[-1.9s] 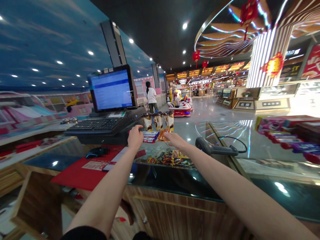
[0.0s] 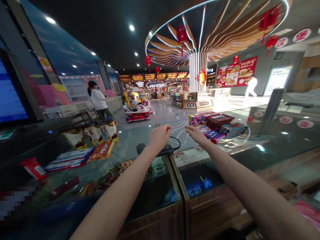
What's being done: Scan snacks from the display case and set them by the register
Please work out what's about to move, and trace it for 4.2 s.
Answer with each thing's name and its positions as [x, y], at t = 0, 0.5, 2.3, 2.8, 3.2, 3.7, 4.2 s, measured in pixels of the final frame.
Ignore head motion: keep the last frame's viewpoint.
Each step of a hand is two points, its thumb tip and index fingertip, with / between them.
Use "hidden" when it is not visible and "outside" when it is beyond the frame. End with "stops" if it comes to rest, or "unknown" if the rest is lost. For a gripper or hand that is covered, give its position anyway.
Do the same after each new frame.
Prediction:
bunch of red and purple candy sticks: [209, 133] [209, 133] [209, 135] [208, 135] [205, 134] [200, 133] [202, 136]
left hand: [171, 131]/[171, 130] [175, 137]/[175, 136] [212, 142]/[207, 132] [216, 144]/[206, 131] [213, 144]/[204, 133] [201, 143]/[196, 134] [204, 146]/[196, 134]
right hand: [186, 130]/[182, 127] [190, 134]/[188, 129] [217, 129]/[213, 128] [212, 130]/[210, 129] [207, 131]/[205, 132] [203, 127]/[202, 127] [196, 130]/[194, 130]

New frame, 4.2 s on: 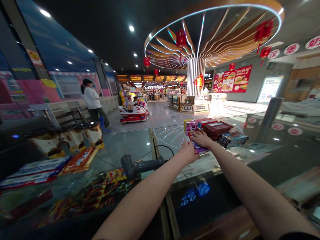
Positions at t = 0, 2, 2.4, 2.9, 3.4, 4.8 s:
black handheld barcode scanner: [141, 166] [141, 166] [141, 166] [141, 166] [141, 166] [128, 176]
purple candy stick: hidden [174, 139] [167, 138] [140, 138] [127, 145] [126, 156]
bunch of red and purple candy sticks: [198, 145] [180, 143] stops
left hand: [201, 158]/[192, 143] [180, 151]/[179, 145] [161, 142]/[160, 139] [132, 144]/[132, 138] [119, 151]/[117, 146] [118, 158]/[118, 157]
right hand: [193, 138]/[190, 138] [182, 132]/[178, 137] [175, 131]/[172, 138] [149, 138]/[150, 138] [140, 142]/[135, 143] [138, 163]/[136, 160]

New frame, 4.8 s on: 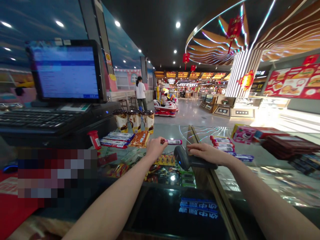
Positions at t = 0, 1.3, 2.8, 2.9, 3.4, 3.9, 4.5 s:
black handheld barcode scanner: [192, 160] [189, 154] [190, 165] stops
purple candy stick: [173, 142] [168, 140] [170, 140] [170, 140] [166, 136] [152, 133] [128, 138]
left hand: [167, 142]/[165, 141] [162, 140]/[161, 138] [163, 140]/[162, 138] [162, 139]/[162, 138] [160, 135]/[161, 131] [151, 130]/[148, 123] [127, 133]/[127, 128]
right hand: [190, 151]/[185, 148] [196, 161]/[190, 152] [183, 138]/[179, 140] [181, 138]/[178, 141] [172, 137]/[172, 142] [152, 136]/[151, 139] [129, 144]/[127, 147]

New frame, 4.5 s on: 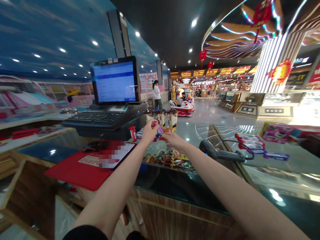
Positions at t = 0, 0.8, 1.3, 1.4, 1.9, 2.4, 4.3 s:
purple candy stick: [159, 130] [143, 139] [140, 139] [140, 139] [140, 139] [139, 138] [132, 131]
left hand: [158, 126]/[157, 123] [141, 135]/[143, 132] [139, 134]/[141, 131] [139, 134]/[140, 131] [135, 132]/[141, 131] [130, 133]/[140, 131] [170, 128]/[176, 125]
right hand: [161, 135]/[159, 137] [147, 147]/[139, 142] [143, 146]/[137, 144] [143, 146]/[136, 143] [143, 146]/[136, 142] [141, 147]/[134, 141] [197, 131]/[191, 124]

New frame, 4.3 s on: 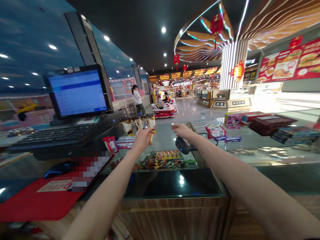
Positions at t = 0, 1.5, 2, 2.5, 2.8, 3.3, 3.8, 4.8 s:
purple candy stick: hidden [215, 126] [218, 126] [220, 126] [217, 125] [199, 125] [185, 126] [174, 133]
left hand: [150, 133]/[155, 129] [207, 126]/[207, 129] [216, 129]/[211, 132] [215, 128]/[214, 130] [208, 123]/[209, 121] [191, 126]/[192, 121] [177, 129]/[178, 124] [170, 136]/[169, 131]
right hand: [175, 132]/[170, 126] [226, 129]/[219, 125] [230, 131]/[226, 128] unknown

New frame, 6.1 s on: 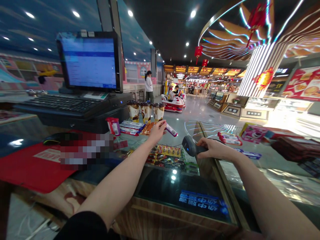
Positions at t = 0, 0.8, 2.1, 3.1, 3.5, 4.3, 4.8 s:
black handheld barcode scanner: [197, 148] [192, 150] [193, 156] stops
purple candy stick: [170, 129] [171, 129] [172, 129] [168, 126] [155, 127] [127, 133] [121, 131]
left hand: [166, 124]/[167, 121] [167, 126]/[168, 121] [167, 125]/[168, 121] [169, 122]/[169, 117] [156, 124]/[156, 119] [126, 130]/[128, 124] [119, 131]/[123, 123]
right hand: [199, 158]/[198, 148] [196, 159]/[192, 148] [194, 137]/[189, 135] [169, 133]/[167, 129] [153, 135]/[152, 131] [126, 139]/[124, 136] [122, 140]/[117, 132]

